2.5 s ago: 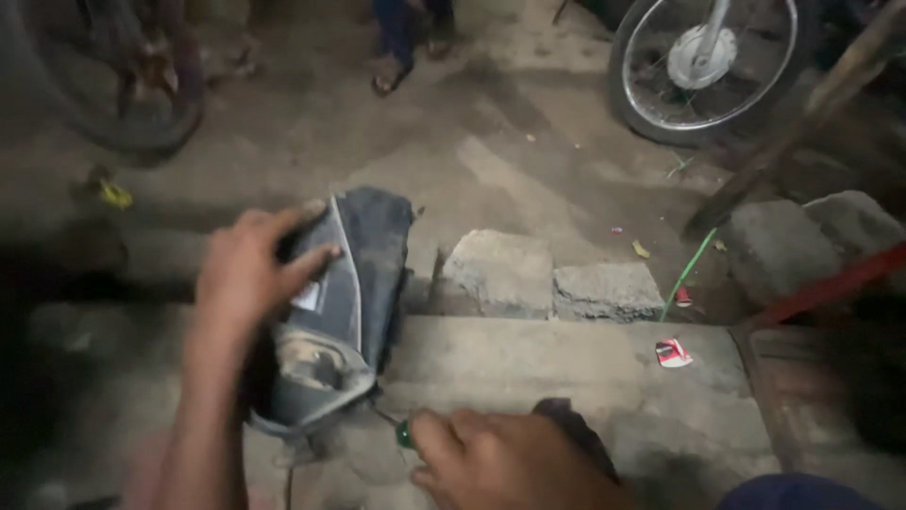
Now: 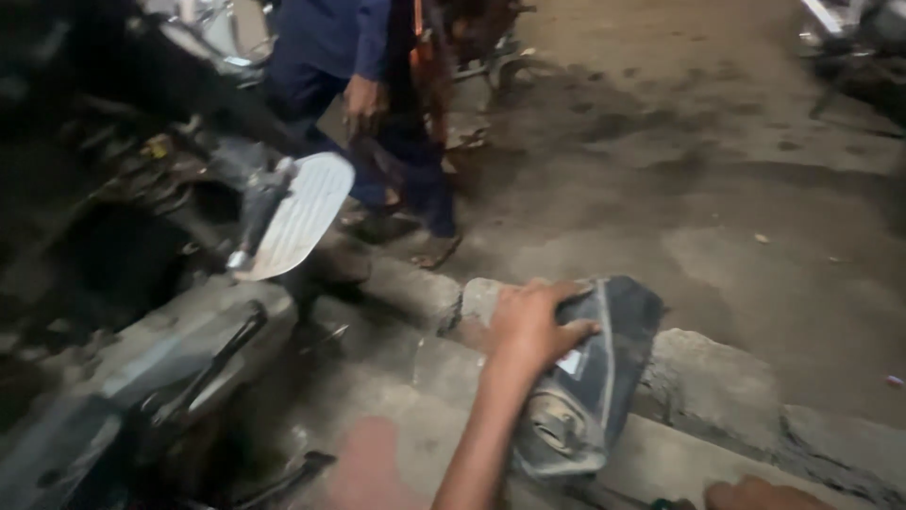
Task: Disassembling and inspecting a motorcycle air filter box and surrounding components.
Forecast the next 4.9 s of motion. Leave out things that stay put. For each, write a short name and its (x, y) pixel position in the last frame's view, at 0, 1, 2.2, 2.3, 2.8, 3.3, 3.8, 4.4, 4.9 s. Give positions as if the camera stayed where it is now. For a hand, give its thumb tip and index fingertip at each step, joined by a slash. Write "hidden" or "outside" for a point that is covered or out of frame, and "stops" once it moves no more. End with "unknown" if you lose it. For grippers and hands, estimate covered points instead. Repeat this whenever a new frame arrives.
dusty black air filter box: (587, 380) (603, 380) (601, 388) (602, 388) (611, 390) (609, 392) (615, 403) (612, 393) (612, 387)
green-handled screwdriver: (665, 504) outside outside outside outside outside outside outside outside
left hand: (599, 331)/(584, 285) (605, 332)/(579, 293) (609, 338)/(582, 296) (612, 342)/(583, 300) (617, 343)/(585, 304) (616, 340)/(589, 305) (624, 349)/(591, 315) (612, 338)/(585, 312) (619, 338)/(577, 291)
right hand: outside/(725, 507) outside outside outside outside outside outside outside outside

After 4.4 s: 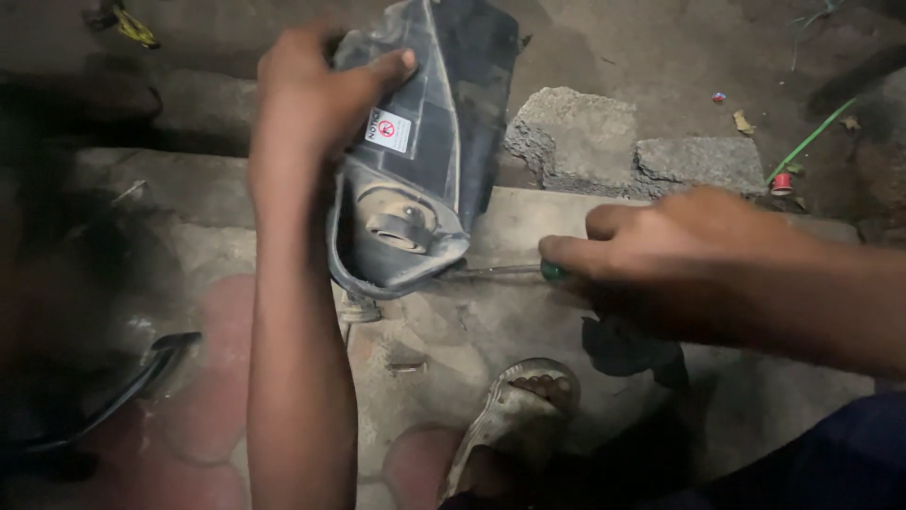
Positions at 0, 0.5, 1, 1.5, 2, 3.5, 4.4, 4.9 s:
green-handled screwdriver: (553, 268) (526, 283) (520, 293) (520, 286) (522, 286) (527, 270) (479, 281) (522, 288)
left hand: (401, 63)/(362, 39) (415, 67)/(348, 13) (407, 96)/(351, 42) (400, 88)/(358, 47) (395, 78)/(366, 40) (426, 77)/(393, 45) (392, 56)/(393, 42) (409, 58)/(389, 45)
right hand: (624, 276)/(549, 241) (574, 311)/(545, 290) (572, 304)/(543, 268) (522, 299)/(538, 279) (577, 304)/(559, 261) (582, 290)/(556, 259) (551, 274)/(536, 240) (523, 311)/(560, 300)

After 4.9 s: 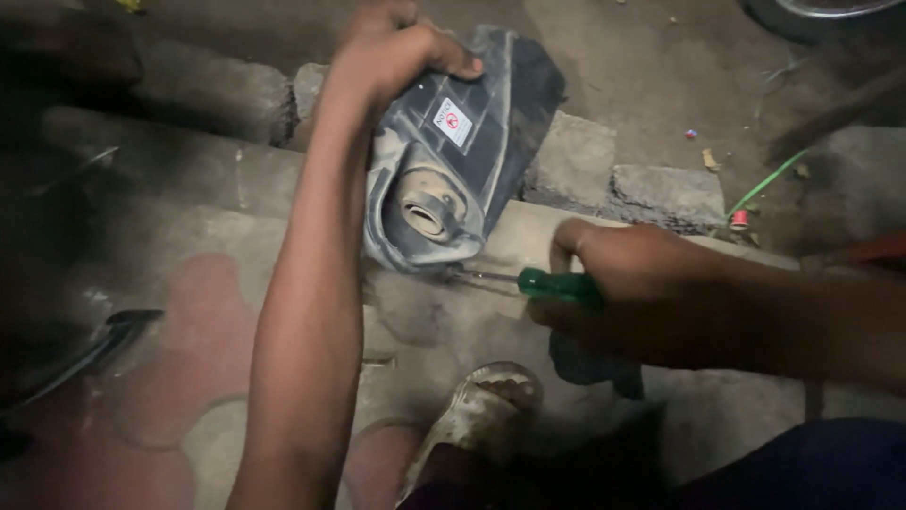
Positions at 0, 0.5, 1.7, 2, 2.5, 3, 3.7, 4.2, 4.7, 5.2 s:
dusty black air filter box: (460, 147) (464, 140) (477, 134) (469, 131) (478, 137) (473, 127) (463, 119) (468, 132) (497, 141) (485, 148)
green-handled screwdriver: (538, 283) (534, 271) (558, 273) (558, 250) (551, 255) (568, 232) (560, 222) (550, 247) (590, 235) (558, 268)
left hand: (461, 67)/(443, 53) (462, 51)/(459, 47) (478, 49)/(450, 28) (461, 44)/(460, 36) (465, 48)/(457, 36) (463, 39)/(451, 39) (448, 30)/(438, 23) (453, 44)/(447, 42) (492, 52)/(459, 47) (471, 49)/(462, 49)
right hand: (538, 303)/(569, 299) (575, 269)/(613, 247) (573, 287)/(587, 265) (615, 278)/(585, 242) (563, 242)/(598, 289) (609, 260)/(605, 238) (670, 204)/(570, 200) (566, 250)/(594, 246) (676, 256)/(600, 218) (596, 266)/(578, 265)

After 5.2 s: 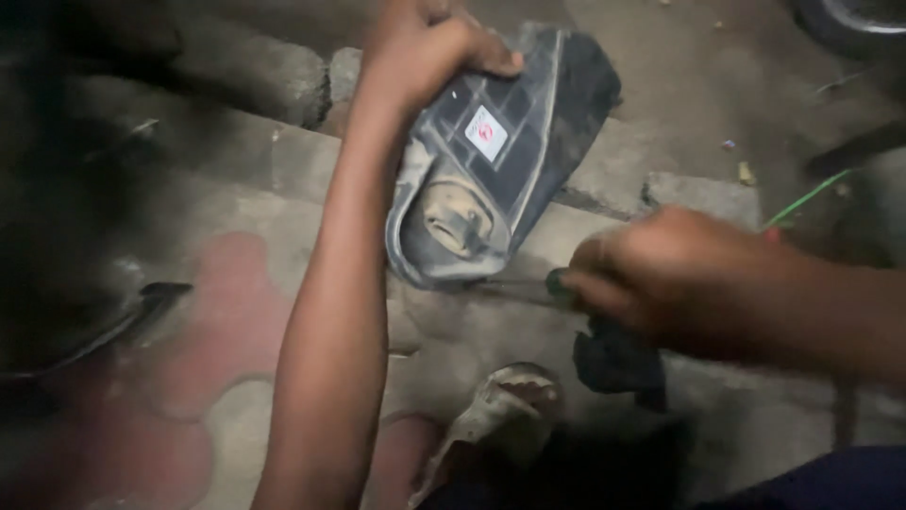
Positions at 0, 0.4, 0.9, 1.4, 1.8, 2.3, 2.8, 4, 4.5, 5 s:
dusty black air filter box: (498, 156) (494, 154) (483, 138) (476, 152) (497, 152) (500, 173) (505, 166) (406, 119) (411, 128) (403, 138)
green-handled screwdriver: (561, 285) (565, 298) (554, 275) (541, 274) (567, 271) (557, 306) (577, 297) hidden hidden hidden
left hand: (493, 53)/(484, 52) (509, 59)/(475, 42) (480, 39)/(481, 47) (492, 49)/(476, 50) (519, 53)/(478, 54) (520, 76)/(485, 72) (528, 69)/(495, 61) (348, 37)/(310, 23) (358, 61)/(324, 51) (354, 66)/(322, 62)
right hand: (601, 287)/(581, 283) (588, 322)/(594, 310) (669, 277)/(586, 270) (541, 260)/(573, 291) (622, 305)/(569, 245) (562, 302)/(570, 317) (620, 319)/(590, 280) (453, 322)/(439, 304) (443, 309)/(450, 306) (537, 167)/(544, 147)

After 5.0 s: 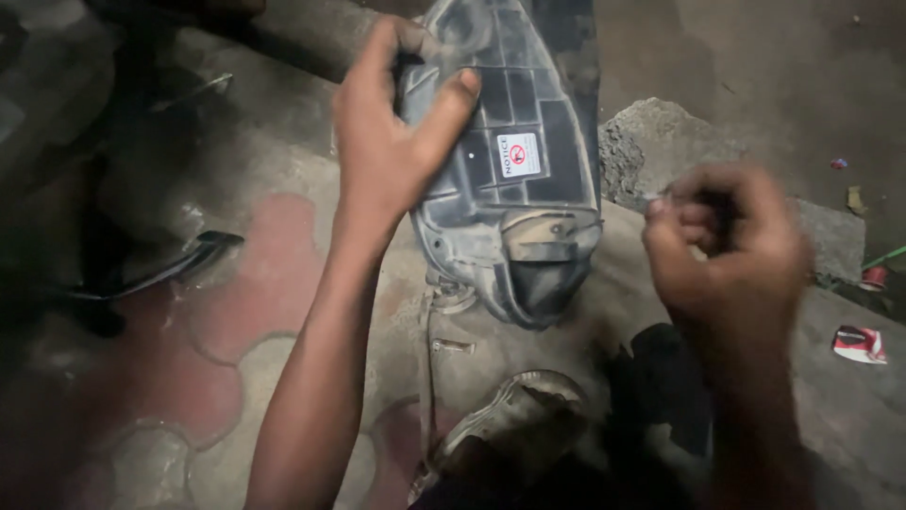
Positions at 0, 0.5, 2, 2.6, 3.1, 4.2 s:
dusty black air filter box: (507, 167) (473, 143) (473, 148) (472, 151) (472, 152) (482, 155)
small metal screw: (654, 200) (450, 248) hidden hidden hidden hidden
left hand: (469, 78)/(431, 65) (482, 82)/(413, 49) (488, 98)/(425, 55) (493, 99)/(427, 47) (494, 100)/(430, 48) (498, 105)/(435, 58)
right hand: (656, 219)/(671, 198) (461, 258)/(464, 232) (437, 260)/(437, 245) (464, 264)/(454, 238) (436, 252)/(438, 247) (452, 254)/(449, 244)

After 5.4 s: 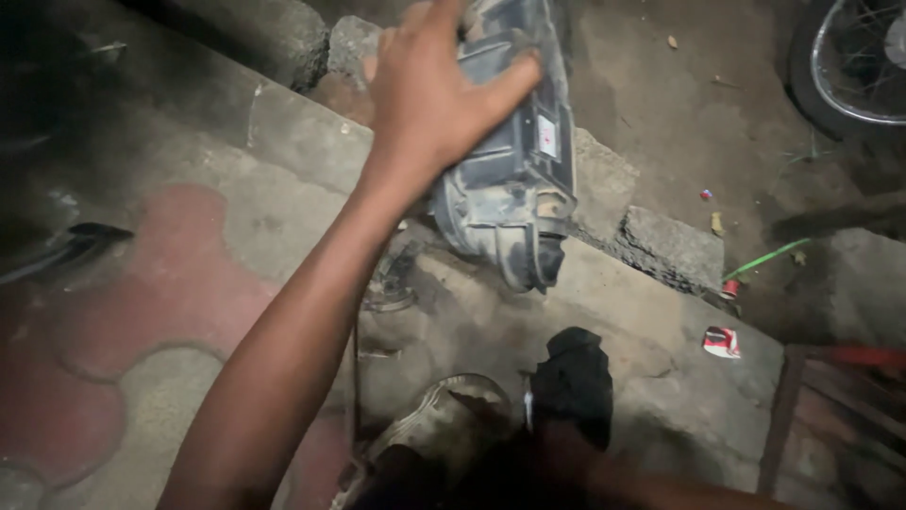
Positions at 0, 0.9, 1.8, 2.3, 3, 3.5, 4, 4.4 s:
dusty black air filter box: (507, 142) (520, 157) (529, 159) (535, 181) (539, 181) (544, 181) (544, 181) (545, 199)
green-handled screwdriver: (529, 417) (586, 300) (602, 295) (608, 306) (605, 308) (611, 310) (600, 332) (605, 330)
small metal screw: hidden (468, 225) (477, 228) (476, 242) (471, 246) (476, 250) (477, 254) hidden
left hand: (530, 64)/outside (560, 90)/(507, 12) (567, 101)/(518, 39) (579, 128)/(534, 57) (581, 142)/(542, 70) (581, 145)/(542, 84) (587, 141)/(545, 67) (591, 173)/(559, 100)
right hand: (545, 450)/(541, 441) (611, 347)/(605, 294) (645, 348)/(605, 292) (620, 340)/(643, 278) (671, 351)/(666, 308) (705, 365)/(692, 326) (664, 406)/(671, 368) (667, 400)/(684, 347)

